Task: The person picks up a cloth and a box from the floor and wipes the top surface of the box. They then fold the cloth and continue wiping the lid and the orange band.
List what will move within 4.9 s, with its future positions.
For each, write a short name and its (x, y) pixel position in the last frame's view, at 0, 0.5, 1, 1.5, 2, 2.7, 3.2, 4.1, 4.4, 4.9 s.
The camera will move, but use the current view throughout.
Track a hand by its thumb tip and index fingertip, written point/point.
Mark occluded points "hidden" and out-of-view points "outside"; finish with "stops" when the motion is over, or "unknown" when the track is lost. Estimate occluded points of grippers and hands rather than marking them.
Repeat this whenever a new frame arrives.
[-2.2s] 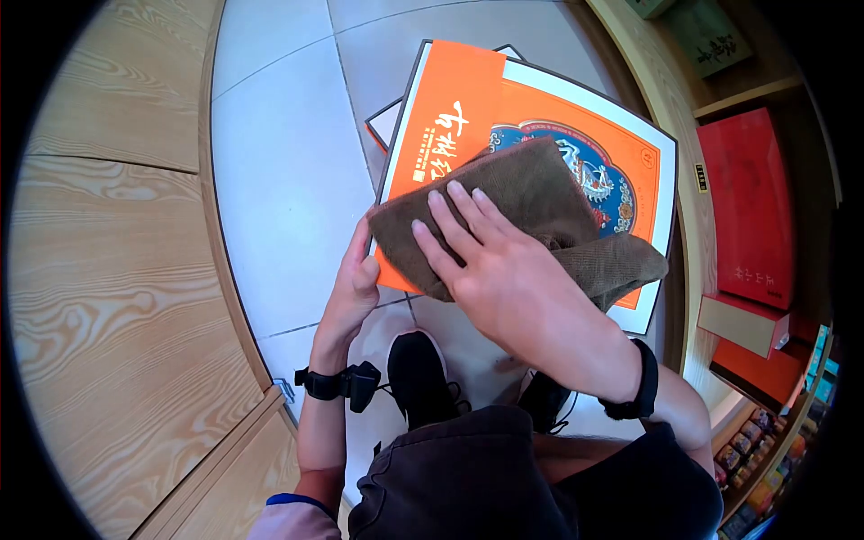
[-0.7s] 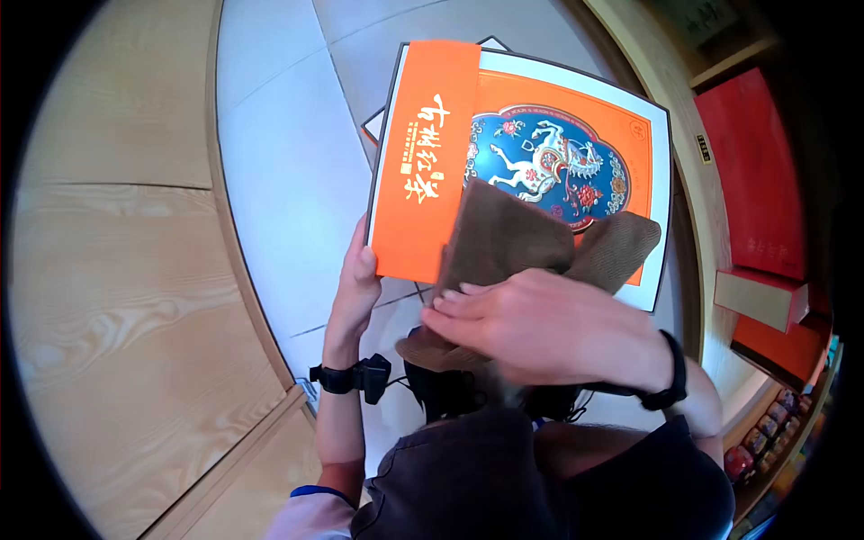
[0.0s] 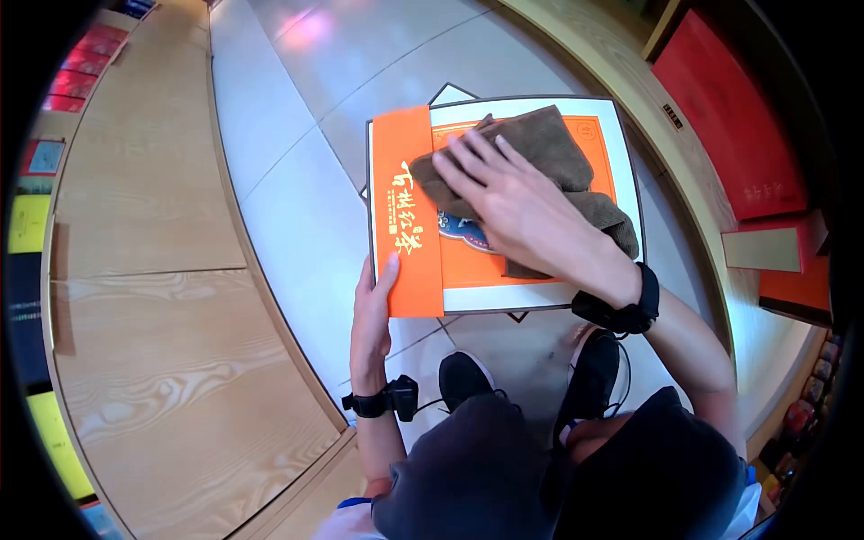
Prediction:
brown cleaning cloth: (533, 182) (532, 184) (531, 189) (536, 199) (540, 208) (552, 236) (578, 211) (551, 193) (551, 200) (550, 214)
right hand: (480, 200)/(455, 149) (461, 223)/(446, 175) (487, 241)/(449, 204) (492, 259)/(458, 219) (504, 268)/(471, 232) (545, 291)/(513, 273) (563, 119)/(547, 94) (515, 213)/(468, 179) (520, 223)/(470, 193) (526, 252)/(474, 222)

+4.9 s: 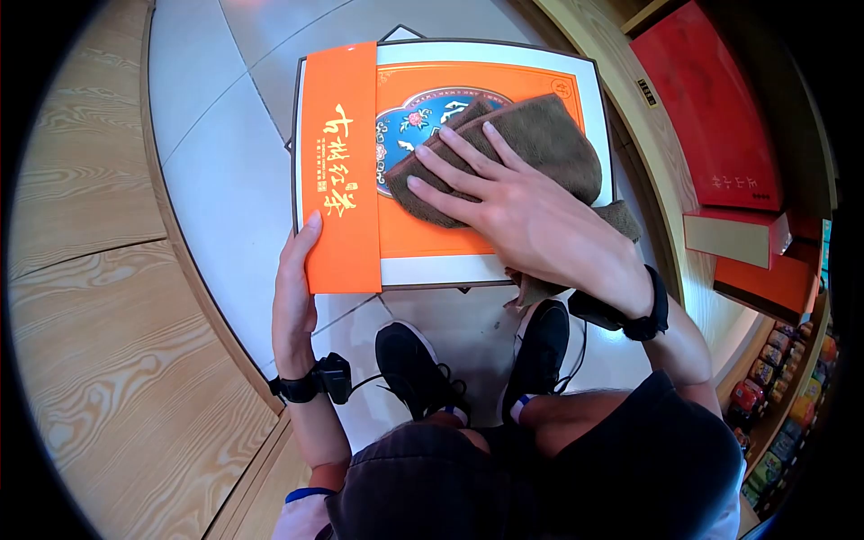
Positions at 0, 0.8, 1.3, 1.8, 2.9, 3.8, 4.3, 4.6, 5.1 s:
brown cleaning cloth: (513, 173) (531, 200) (538, 222) (443, 169) (461, 208) (491, 219) (494, 201) (513, 210) (460, 169)
orange tea gift box with horse design: (451, 162) (451, 162) (448, 159) (434, 163) stops
left hand: (310, 211)/(327, 211) (308, 210)/(329, 213) (304, 213)/(324, 210) (384, 266)/(327, 180) (368, 249)/(315, 169) (445, 250)/(432, 202) (493, 252)/(466, 176) (494, 285)/(479, 195) (332, 192)/(307, 152)
right hand: (480, 215)/(419, 177) (516, 255)/(449, 213) (528, 262)/(483, 220) (504, 165)/(428, 128) (573, 207)/(552, 117) (525, 201)/(525, 127) (493, 190)/(499, 118) (496, 213)/(473, 131) (422, 152)/(418, 99)

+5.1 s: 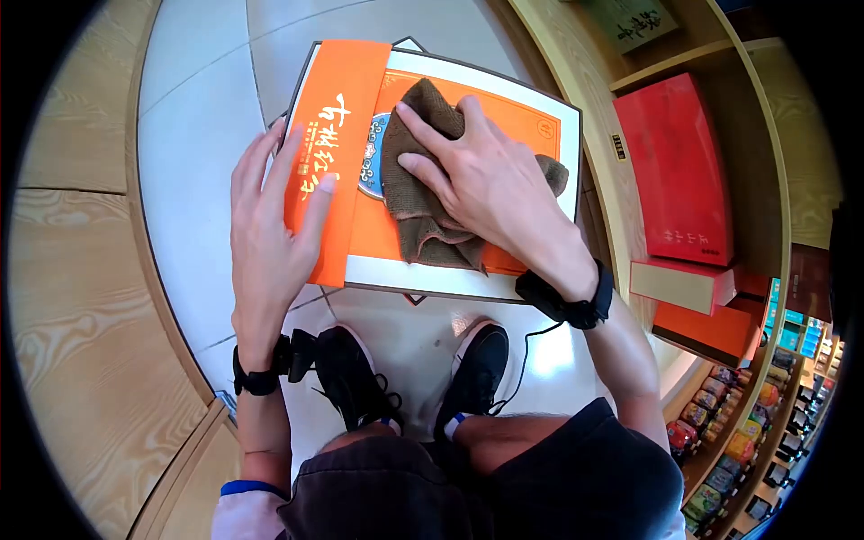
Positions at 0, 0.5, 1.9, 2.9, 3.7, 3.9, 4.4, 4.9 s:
brown cleaning cloth: (445, 182) (453, 180) (507, 205) (529, 226) (550, 229) (531, 213) (532, 224) (537, 239)
left hand: (318, 177)/(304, 133) (343, 185)/(282, 135) (316, 178)/(299, 168) (317, 178)/(300, 172) stops
right hand: (414, 158)/(421, 109) (428, 157)/(429, 113) (490, 169)/(485, 123) (522, 201)/(519, 159) (545, 194)/(542, 152) (522, 174)/(520, 137) (525, 185)/(529, 149) (534, 202)/(537, 167)

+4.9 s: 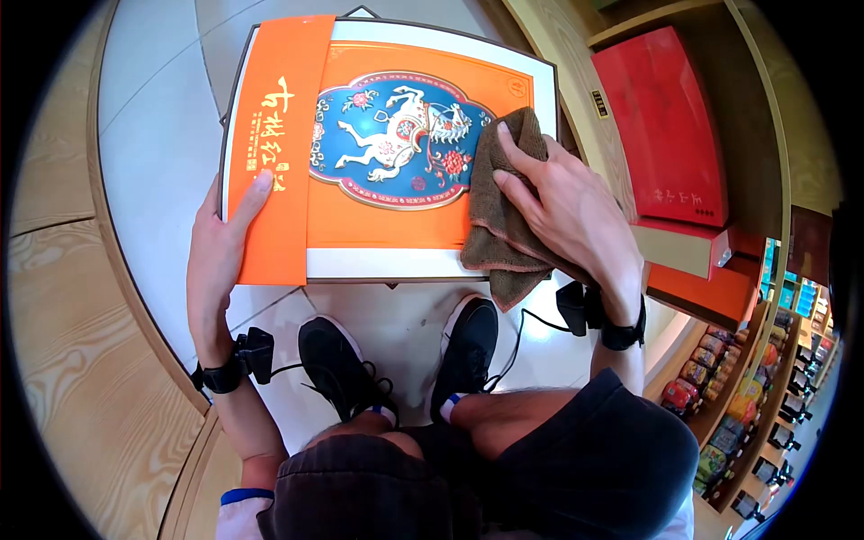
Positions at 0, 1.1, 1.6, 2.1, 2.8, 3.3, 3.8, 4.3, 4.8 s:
brown cleaning cloth: (516, 209) (509, 262) (520, 221) (500, 199) (495, 221) (492, 244) (468, 200) (459, 223) (460, 231)
right hand: (508, 169)/(509, 129) (494, 223)/(494, 178) (509, 187)/(501, 138) (483, 170)/(485, 129) (478, 208)/(476, 160) (478, 228)/(465, 180) (453, 180)/(451, 134) (444, 218)/(434, 174) (446, 229)/(437, 190)

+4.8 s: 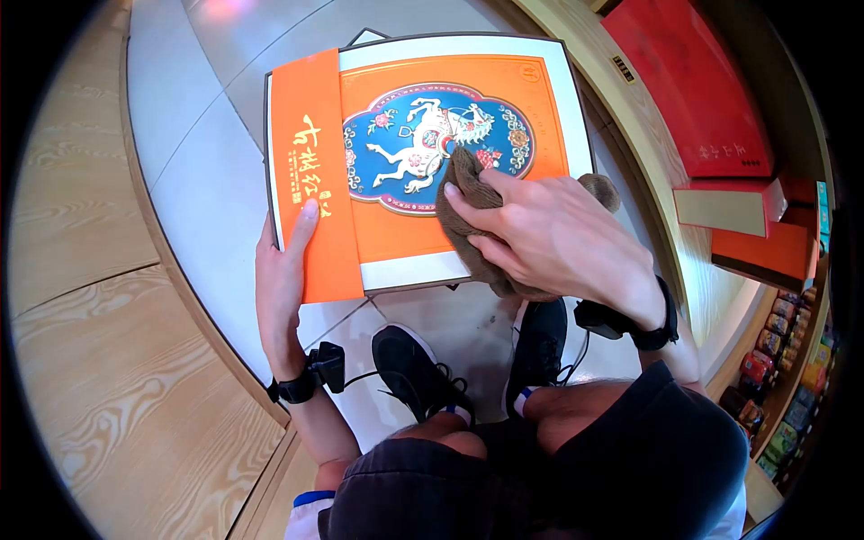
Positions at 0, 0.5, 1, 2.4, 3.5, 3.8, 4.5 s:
brown cleaning cloth: (497, 227) (456, 224) (448, 219) (491, 227) (535, 183) (435, 124) (388, 127)
right hand: (482, 227)/(469, 191) (442, 226)/(417, 187) (430, 224)/(394, 175) (480, 215)/(455, 178) (509, 167)/(494, 132) (400, 95)/(397, 61) (339, 112)/(343, 78)

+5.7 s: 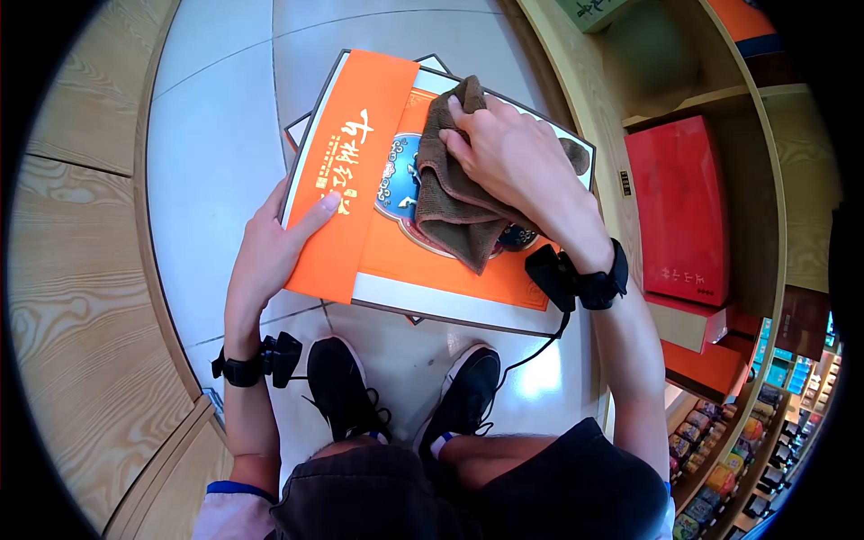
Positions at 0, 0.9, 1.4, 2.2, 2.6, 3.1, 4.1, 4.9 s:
brown cleaning cloth: (470, 175) (501, 191) (531, 209) (483, 130) (458, 130) (470, 140) (497, 159) (512, 170)
right hand: (455, 126)/(472, 118) (486, 144)/(506, 140) (505, 161)/(515, 150) (462, 90)/(463, 67) (436, 97)/(439, 72) (453, 98)/(458, 83) (481, 106)/(495, 112) (494, 117)/(507, 117)

